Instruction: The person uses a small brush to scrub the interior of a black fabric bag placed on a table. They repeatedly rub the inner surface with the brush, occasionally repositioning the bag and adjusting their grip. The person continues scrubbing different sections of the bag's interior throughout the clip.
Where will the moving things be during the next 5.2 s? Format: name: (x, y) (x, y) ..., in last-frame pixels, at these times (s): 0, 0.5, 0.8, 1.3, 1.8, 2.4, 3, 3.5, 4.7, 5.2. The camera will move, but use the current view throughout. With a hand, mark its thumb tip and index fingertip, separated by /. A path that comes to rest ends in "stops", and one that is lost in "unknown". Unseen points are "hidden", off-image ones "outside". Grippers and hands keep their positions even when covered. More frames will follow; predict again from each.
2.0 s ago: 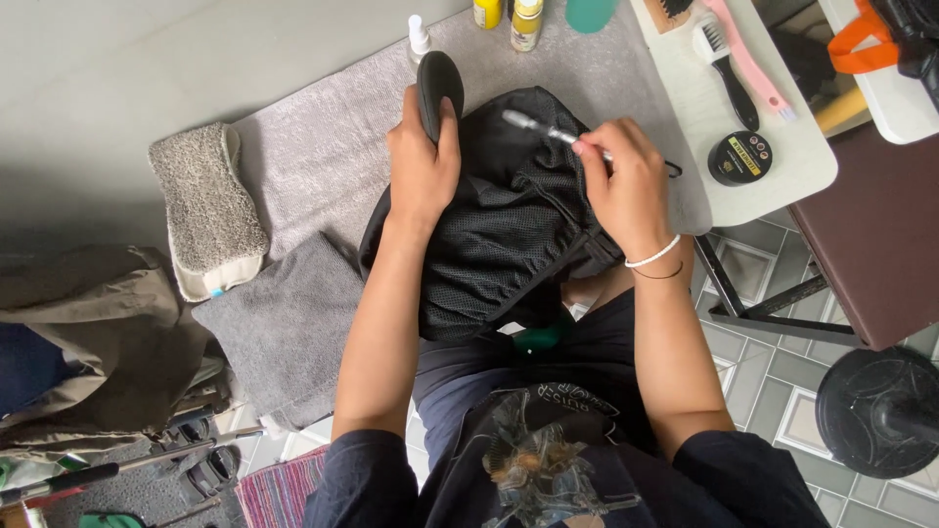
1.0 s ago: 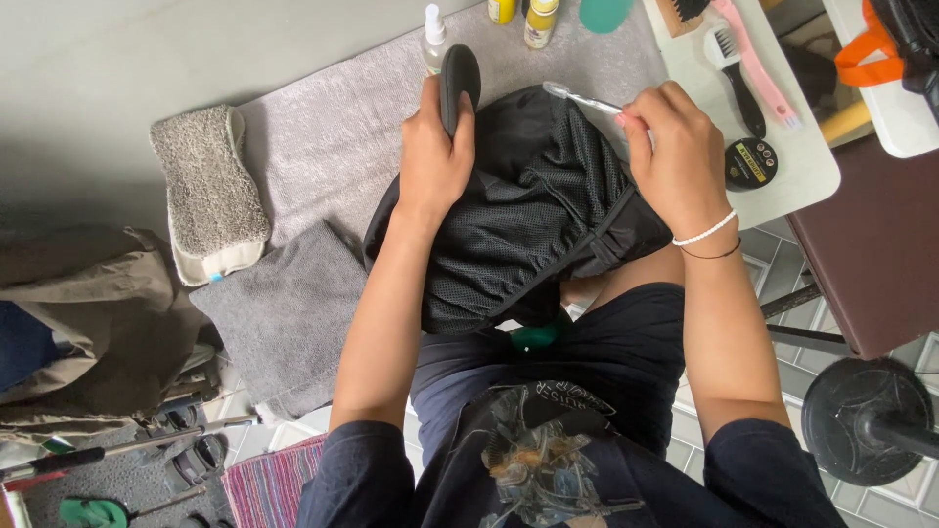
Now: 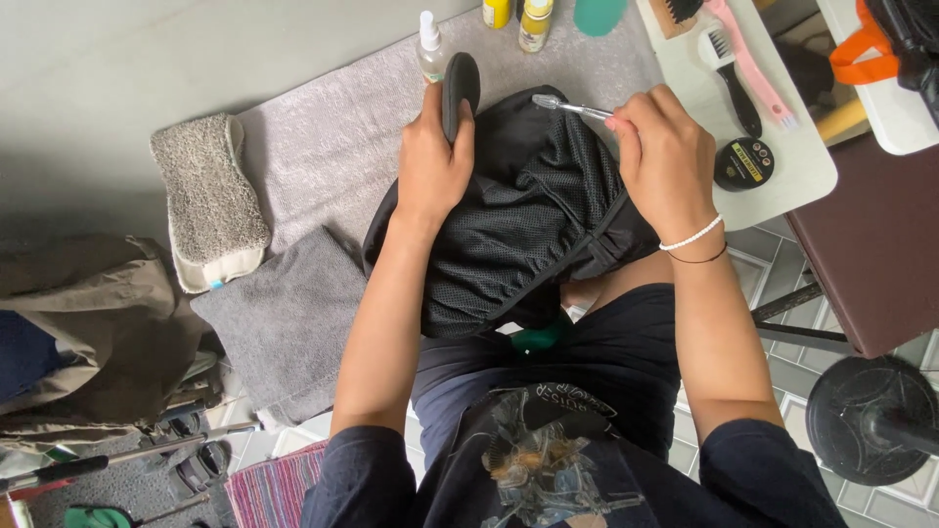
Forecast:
clear-handled toothbrush: (593, 111) (591, 114) (590, 109) (581, 113) (584, 104) (632, 93) (605, 116) (601, 121) (586, 164) (588, 163)
round black sponge pad: (461, 94) (463, 94) (466, 95) (470, 95) (470, 98) (488, 113) (521, 95) (512, 102) (496, 106) (474, 95)
left hand: (466, 108)/(459, 96) (468, 109)/(461, 96) (471, 112)/(465, 96) (473, 111)/(465, 94) (473, 116)/(466, 98) (484, 134)/(477, 91) (517, 115)/(520, 75) (522, 120)/(503, 94) (500, 80)/(477, 128) (487, 89)/(475, 77)
right hand: (621, 114)/(624, 129) (618, 119)/(621, 133) (614, 114)/(620, 127) (601, 108)/(613, 123) (607, 105)/(621, 123) (655, 107)/(657, 114) (622, 134)/(623, 140) (621, 133)/(624, 139) (573, 149)/(577, 172) (580, 142)/(600, 179)

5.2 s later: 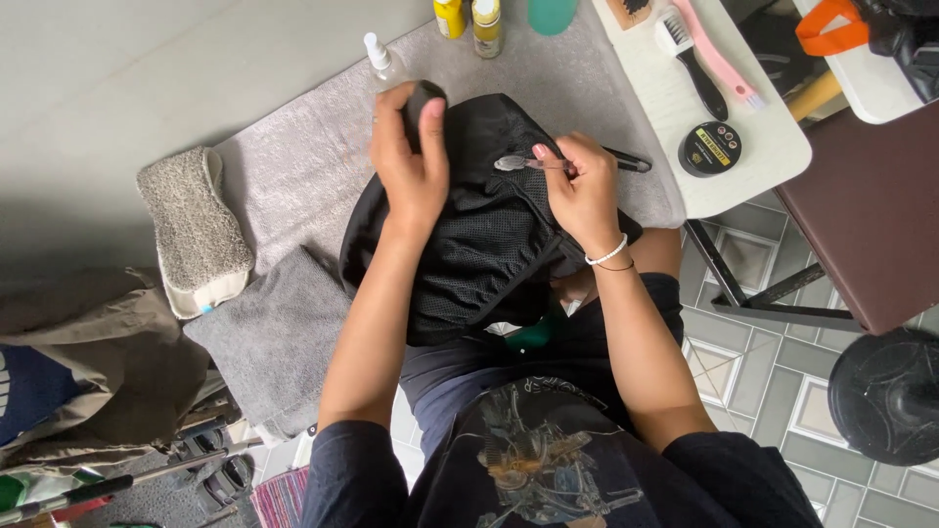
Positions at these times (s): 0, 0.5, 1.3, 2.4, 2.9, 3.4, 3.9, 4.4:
round black sponge pad: (421, 111) hidden hidden hidden hidden (425, 238) (387, 271) (331, 289)
left hand: (431, 104)/(421, 93) (499, 145)/(506, 129) (457, 203)/(456, 208) (434, 185)/(427, 189) (407, 221)/(396, 228) (437, 251)/(421, 223) (394, 276)/(383, 278) (333, 278)/(330, 273)
right hand: (538, 144)/(563, 179) (544, 142)/(538, 160) (547, 143)/(540, 153) stops

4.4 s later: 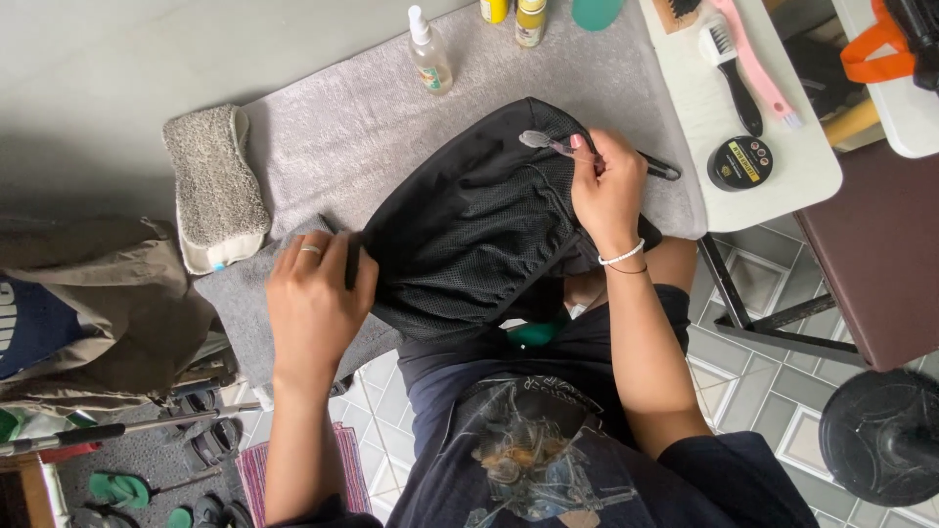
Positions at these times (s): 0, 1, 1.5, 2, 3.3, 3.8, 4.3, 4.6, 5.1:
black fabric bag: (499, 220) (485, 224) (486, 218) (489, 226) (481, 230) (486, 232) (504, 220) (534, 245) (668, 352)
clear-handled toothbrush: (571, 148) (571, 155) (568, 151) (565, 156) (570, 154) (534, 283) (459, 394) (639, 314) (764, 283)
round black sponge pad: (349, 261) (340, 295) (391, 240) (377, 306) (337, 303) (339, 281) (372, 294) (334, 284) (466, 227)
left hand: (353, 250)/(350, 246) (318, 308)/(323, 303) (384, 259)/(390, 233) (362, 325)/(371, 314) (334, 312)/(340, 271) (367, 264)/(348, 265) (403, 273)/(397, 259) (382, 261)/(370, 243) (508, 272)/(520, 242)
right hand: (580, 136)/(571, 144) (577, 139)/(574, 145) (574, 139)/(571, 147) (573, 139)/(572, 146) (568, 140)/(568, 145) (504, 233)/(488, 256) (422, 323)/(417, 307) (555, 324)/(540, 287) (835, 389)/(851, 394)

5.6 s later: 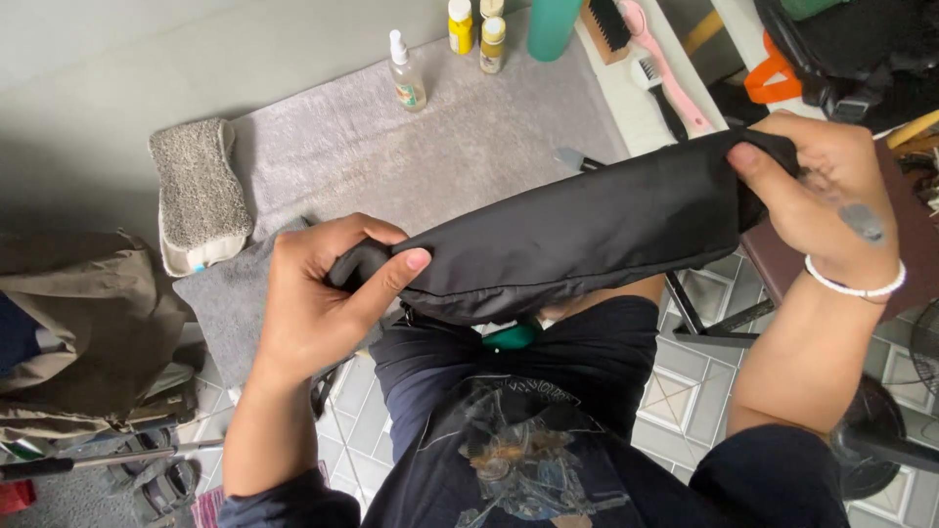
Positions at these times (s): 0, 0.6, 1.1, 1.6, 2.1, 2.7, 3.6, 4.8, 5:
black fabric bag: (572, 238) (489, 190) (481, 185) (488, 231) (489, 227) (486, 223) (496, 211) (482, 252) (495, 250)
clear-handled toothbrush: (829, 191) (595, 64) (607, 96) (678, 203) (677, 166) (587, 198) (591, 217) (536, 281) (605, 262)
round black sponge pad: (357, 267) (319, 205) (316, 216) (319, 271) (338, 247) (417, 197) (397, 237) (443, 235) (434, 240)
left hand: (424, 255)/(403, 261) (353, 184)/(351, 198) (352, 195)/(344, 202) (358, 256)/(346, 260) (362, 212)/(357, 207) (463, 185)/(444, 205) (435, 219)/(428, 229) (487, 220)/(492, 228) (478, 228)/(483, 234)
right hand: (728, 145)/(750, 173) (562, 68)/(566, 86) (567, 89)/(570, 64) (604, 210)/(588, 174) (581, 165)/(598, 195) (533, 208)/(552, 217) (547, 201)/(568, 153) (515, 226)/(507, 245) (545, 221)/(555, 225)

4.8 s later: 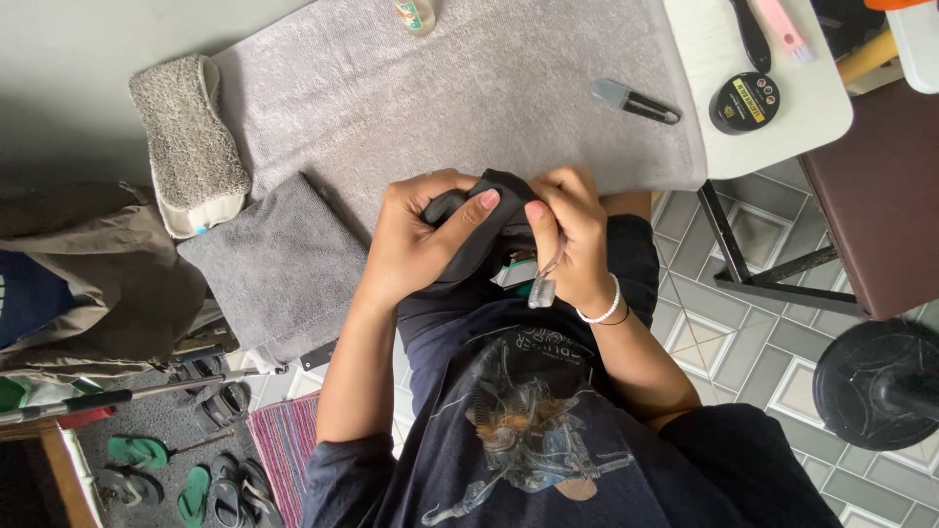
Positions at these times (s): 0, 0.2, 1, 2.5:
black fabric bag: (491, 227) (507, 224) (587, 273) (499, 278)
clear-handled toothbrush: (555, 261) (640, 239) (772, 255) (645, 211)
round black sponge pad: (443, 210) (434, 215) (477, 280) (479, 260)
left hand: (496, 191)/(502, 200) (486, 199)/(492, 208) (545, 274)/(549, 266) (541, 292)/(540, 272)
right hand: (532, 196)/(523, 215) (570, 186)/(582, 190) (662, 251)/(645, 232) (538, 275)/(574, 260)

